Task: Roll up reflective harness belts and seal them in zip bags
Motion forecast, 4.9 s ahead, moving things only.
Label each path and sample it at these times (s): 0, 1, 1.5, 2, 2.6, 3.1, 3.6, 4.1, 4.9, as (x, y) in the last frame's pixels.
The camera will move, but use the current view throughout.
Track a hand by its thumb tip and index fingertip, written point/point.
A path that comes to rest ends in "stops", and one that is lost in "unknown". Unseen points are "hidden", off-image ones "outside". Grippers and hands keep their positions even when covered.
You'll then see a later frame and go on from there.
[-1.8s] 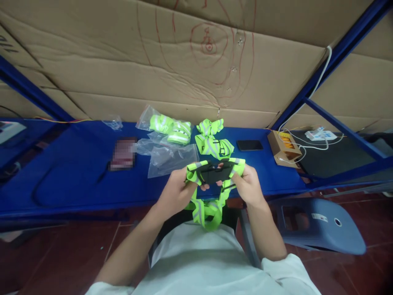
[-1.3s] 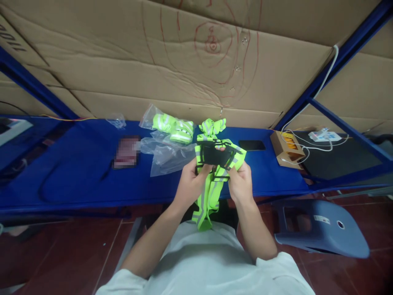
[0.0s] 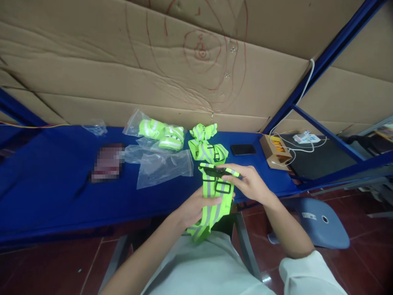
neon reflective harness belt: (214, 195) (208, 196) (208, 171) (207, 164) (207, 166) (210, 159) (211, 156) (210, 159) (215, 161)
left hand: (224, 199)/(227, 190) (211, 190)/(212, 177) (216, 158)/(218, 147) (216, 146)/(219, 149) (218, 162)/(217, 164) (208, 143)/(221, 157) (205, 139)/(220, 152) (212, 146)/(217, 148) (218, 148)/(210, 141)
right hand: (223, 178)/(216, 168) (220, 187)/(214, 174) (221, 144)/(216, 156) (216, 139)/(215, 148) (214, 146)/(213, 150) (217, 143)/(215, 143) (218, 144)/(218, 141) (218, 153)/(210, 138) (215, 145)/(221, 146)

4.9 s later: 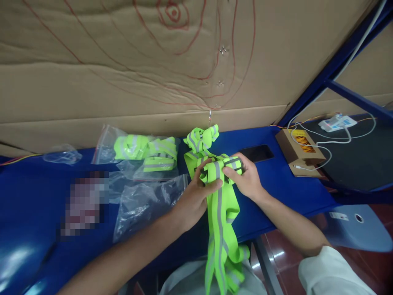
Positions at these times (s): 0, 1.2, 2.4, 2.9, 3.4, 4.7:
neon reflective harness belt: (221, 197) (215, 199) (179, 156) (138, 139) (88, 129) (181, 158)
left hand: (223, 179)/(211, 158) (204, 162)/(225, 168) (161, 133)/(185, 128) (75, 109)/(128, 89) unknown
right hand: (219, 171)/(227, 168) (219, 186)/(218, 183) (205, 185)/(214, 180) (217, 180)/(215, 178) (215, 192)/(209, 171) (202, 139)/(183, 133)

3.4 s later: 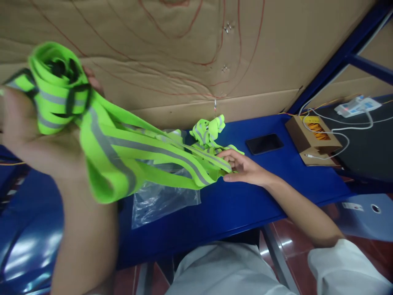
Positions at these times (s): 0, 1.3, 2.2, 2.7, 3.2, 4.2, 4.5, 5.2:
neon reflective harness belt: (98, 123) (189, 149) (182, 146) (179, 138) (175, 140) (185, 123) (176, 133) (258, 127)
right hand: (224, 182)/(217, 162) (209, 129)/(189, 123) (184, 138)/(189, 118) (186, 136)/(194, 108) (200, 158)/(171, 122) (197, 133)/(187, 104) (188, 154)/(171, 114) (264, 120)/(256, 123)

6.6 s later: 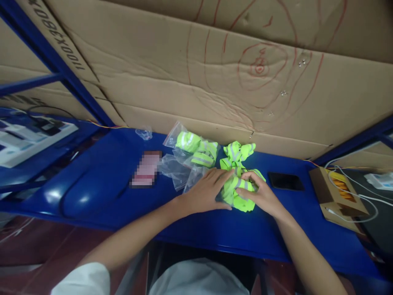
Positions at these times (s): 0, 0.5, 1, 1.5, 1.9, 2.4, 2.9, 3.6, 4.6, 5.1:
neon reflective harness belt: (237, 193) (233, 194) (229, 193) (229, 193) (222, 190) (215, 220) (205, 216) (206, 212) (209, 210) (212, 217)
clear zip bag: (198, 182) (199, 181) (201, 185) (207, 187) (210, 192) (207, 214) (208, 211) (209, 208) (211, 204) (214, 212)
left hand: (231, 209)/(235, 171) (227, 212)/(240, 177) (231, 207)/(234, 173) (234, 207)/(236, 176) (239, 201)/(250, 183) (235, 235)/(244, 184) (219, 197)/(224, 181) (220, 180)/(220, 183) (222, 184)/(217, 172) (227, 191)/(223, 177)
right hand: (237, 189)/(241, 181) (229, 191)/(236, 181) (230, 194)/(234, 177) (233, 186)/(241, 180) (236, 188)/(243, 186) (224, 218)/(221, 215) (231, 205)/(229, 203) (233, 202)/(235, 203) (235, 193)/(237, 195) (234, 195)/(236, 197)

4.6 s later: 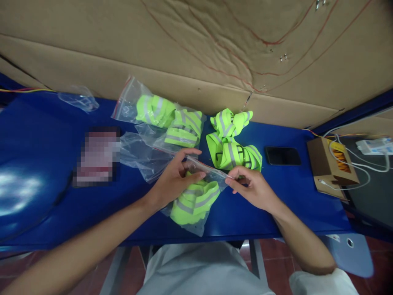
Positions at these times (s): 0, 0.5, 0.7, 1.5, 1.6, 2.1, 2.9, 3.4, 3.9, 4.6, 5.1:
neon reflective harness belt: (195, 203) (198, 210) (198, 209) (196, 216) (197, 212) (247, 180) (279, 138) (282, 140) stops
clear zip bag: (196, 197) (200, 205) (200, 205) (196, 213) (198, 210) (248, 181) (279, 138) (284, 140) stops
neon reflective harness belt: (230, 122) (230, 122) (230, 122) (230, 122) (230, 122) (230, 122) (230, 122) (225, 117) (220, 150) (215, 162) (217, 173)
left hand: (209, 174)/(201, 155) (216, 183)/(210, 160) (217, 182)/(211, 162) (212, 178)/(212, 182) (211, 180)/(213, 186) (153, 182)/(170, 166) (164, 185)/(173, 172) (183, 186)/(197, 183) (211, 179)/(193, 136) (206, 178)/(203, 157) (209, 193)/(209, 156)
right hand: (226, 181)/(228, 183) (225, 183)/(228, 185) (225, 184)/(227, 186) (218, 186)/(220, 187) (219, 187)/(221, 189) (283, 183)/(277, 181) (291, 139)/(298, 124) (236, 126)/(225, 110) (229, 146)/(227, 147) (230, 157)/(221, 149) (222, 167)/(205, 169)

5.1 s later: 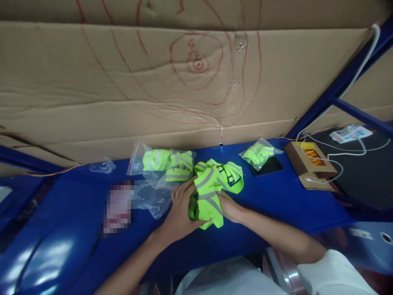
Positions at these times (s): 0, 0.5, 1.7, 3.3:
neon reflective harness belt: (208, 197) (207, 202) (199, 201) (202, 191)
left hand: (206, 215)/(198, 185) (204, 217)/(205, 195) (193, 200)/(191, 191) (199, 228)/(203, 221)
right hand: (207, 192)/(199, 196) (206, 195)/(204, 197) (230, 193)/(234, 179) (210, 232)/(199, 209)

